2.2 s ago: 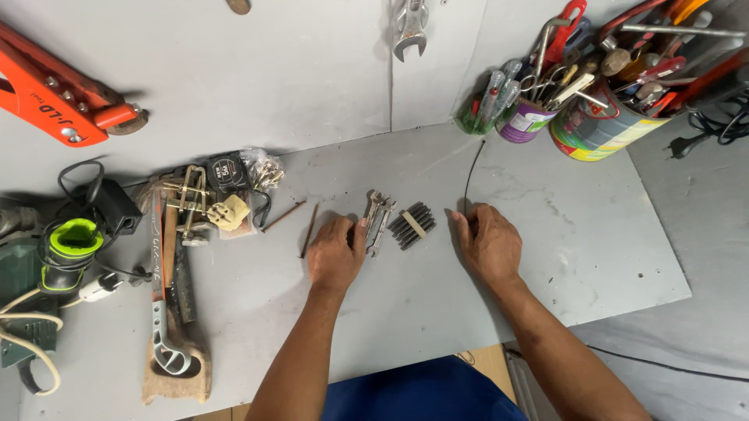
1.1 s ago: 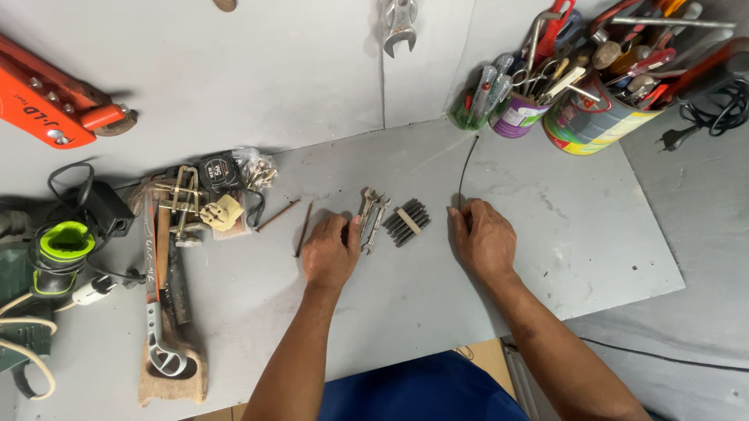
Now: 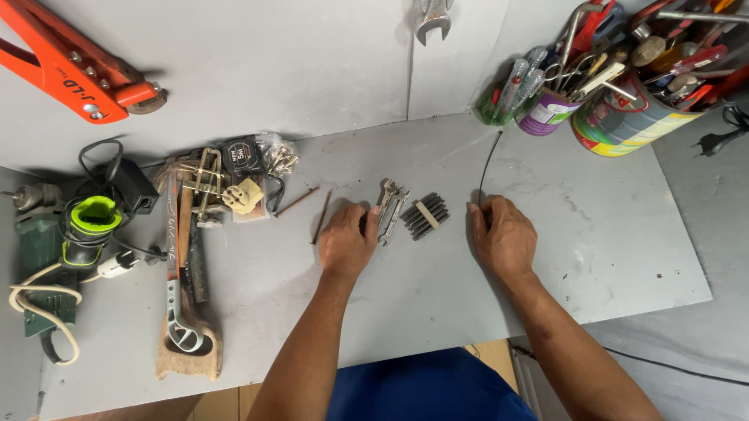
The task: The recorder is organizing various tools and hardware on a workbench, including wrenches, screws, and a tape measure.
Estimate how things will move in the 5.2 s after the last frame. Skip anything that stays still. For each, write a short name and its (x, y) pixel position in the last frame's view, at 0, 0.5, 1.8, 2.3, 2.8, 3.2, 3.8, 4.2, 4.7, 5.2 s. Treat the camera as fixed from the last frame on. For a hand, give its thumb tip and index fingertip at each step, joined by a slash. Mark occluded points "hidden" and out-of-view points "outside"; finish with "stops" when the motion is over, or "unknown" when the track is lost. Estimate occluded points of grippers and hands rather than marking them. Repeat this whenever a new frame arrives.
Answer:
left hand: (376, 210)/(363, 222) (375, 210)/(362, 224) (376, 210)/(363, 223) (374, 210)/(362, 223) (373, 209)/(362, 221) (374, 210)/(362, 223) (375, 210)/(362, 224) (388, 212)/(367, 224) (396, 217)/(376, 219) (399, 226)/(383, 225)

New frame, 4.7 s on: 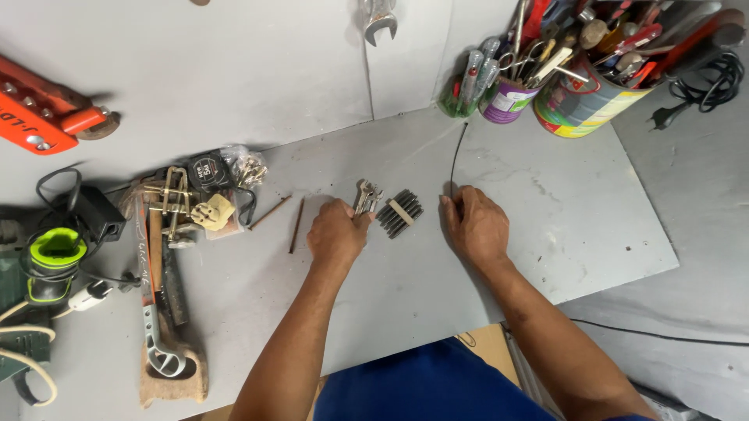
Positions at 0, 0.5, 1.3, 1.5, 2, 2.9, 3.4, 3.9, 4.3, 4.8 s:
bunch of small silver wrenches: (364, 206) (370, 209) (370, 202) (372, 206) (364, 207) (337, 220) (329, 220) (351, 233) (341, 224) (360, 214)
black screwdriver bit set in beige holder: (400, 213) (400, 213) (400, 213) (400, 213) (400, 213) (400, 213) (399, 210) (401, 210) (386, 216) (373, 231)
left hand: (371, 215)/(352, 219) (375, 223)/(360, 225) (369, 229)/(358, 214) (370, 236)/(356, 215) (370, 217)/(368, 217) (342, 229)/(333, 224) (329, 232)/(321, 223) (359, 245)/(351, 234) (350, 233)/(336, 214) (366, 231)/(352, 209)
right hand: (446, 199)/(459, 205) (447, 197)/(461, 203) (445, 198)/(460, 204) (445, 199)/(459, 205) (447, 199)/(462, 204) (431, 221)/(431, 212) (417, 226)/(417, 197) (408, 230)/(405, 195) (389, 213)/(406, 209) (373, 232)/(387, 227)

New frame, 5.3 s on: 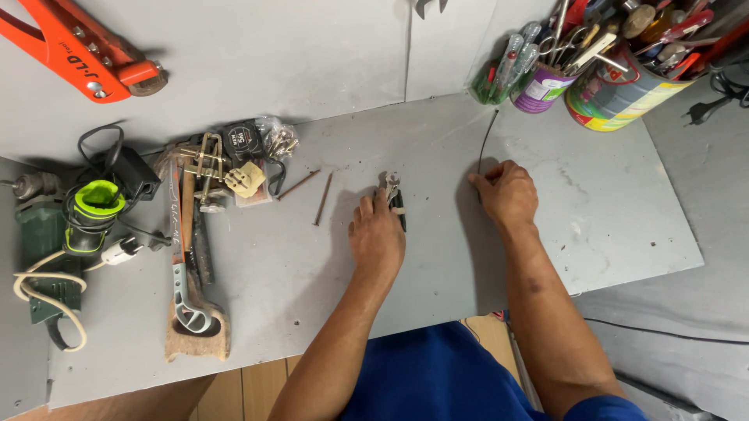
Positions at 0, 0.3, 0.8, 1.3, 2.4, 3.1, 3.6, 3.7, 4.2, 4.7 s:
bunch of small silver wrenches: (390, 195) (390, 195) (388, 203) (384, 210) stops
black cable tie: (481, 156) (473, 153) (408, 185) stops
cream plug adapter: (245, 179) (245, 179) (245, 179) (248, 178) (308, 223) stops
black tape measure: (242, 139) (242, 139) (242, 139) (242, 139) (242, 139) (248, 138) (250, 146) (248, 149) (245, 188) (263, 252)
left hand: (393, 214)/(381, 193) (399, 217)/(382, 195) (397, 225)/(377, 205) (285, 186)/(232, 170) (323, 235)/(302, 213) (276, 164)/(237, 123) (253, 169)/(254, 135) (250, 168)/(253, 138) (279, 198)/(231, 170) (291, 262)/(248, 239)
right hand: (472, 178)/(493, 177) (481, 172)/(491, 175) (419, 205)/(436, 200) stops

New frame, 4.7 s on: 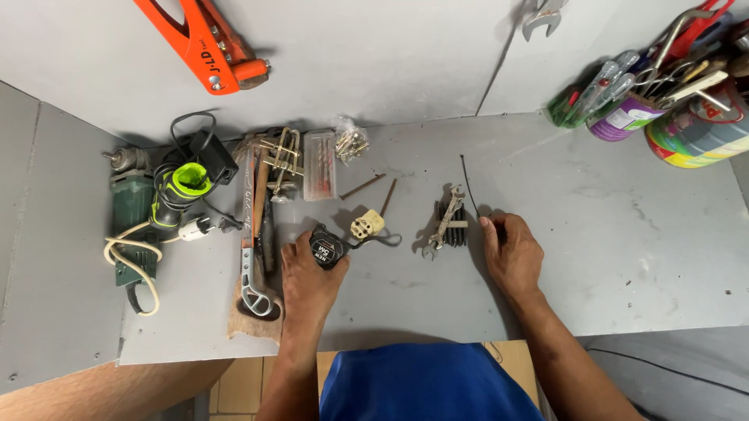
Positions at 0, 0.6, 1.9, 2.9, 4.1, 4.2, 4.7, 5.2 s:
clear bag of screws: (350, 140) (350, 140) (319, 198) (322, 208) stops
translucent plastic drill bit case: (320, 165) (320, 165) (320, 165) (323, 156) (372, 158) (405, 180) (466, 234) (462, 235)
left hand: (346, 260)/(308, 232) (349, 174)/(317, 158) (322, 190)/(316, 190) (337, 185)/(313, 167) (390, 158)/(344, 140) (404, 182)/(378, 167) (452, 242)/(447, 221) (458, 256)/(449, 247)
right hand: (484, 219)/(495, 223) (482, 220)/(495, 225) (485, 220)/(497, 225) (483, 221)/(496, 226) (483, 221)/(496, 226) (489, 218)/(495, 223) (478, 227)/(465, 219) (459, 270)/(482, 221)

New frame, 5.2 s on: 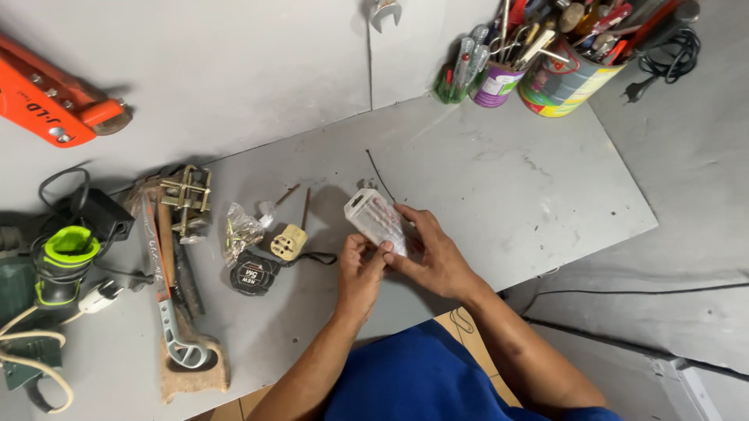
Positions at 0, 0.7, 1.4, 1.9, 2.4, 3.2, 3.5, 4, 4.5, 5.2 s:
black tape measure: (253, 272) (253, 272) (253, 272) (253, 272) (253, 272) (253, 272) (257, 270) (247, 302) (394, 263) (416, 238)
translucent plastic drill bit case: (377, 223) (408, 229) (604, 143) (606, 135) (601, 130) (595, 137) stops
left hand: (388, 243)/(380, 237) (414, 255)/(404, 245) (430, 273)/(409, 247) (430, 275)/(412, 258) (402, 284)/(388, 285) (381, 276)/(371, 283) (287, 268)/(242, 266) (277, 284)/(229, 290) (415, 271)/(374, 241) (430, 262)/(388, 219)
right hand: (389, 256)/(399, 205) (413, 270)/(429, 214) (583, 165)/(613, 144) (591, 160)/(610, 144) (593, 164)/(617, 156) (599, 161)/(626, 156) (590, 179)/(605, 172) (484, 215)/(480, 208) (404, 220)/(395, 200) (434, 209)/(420, 181)

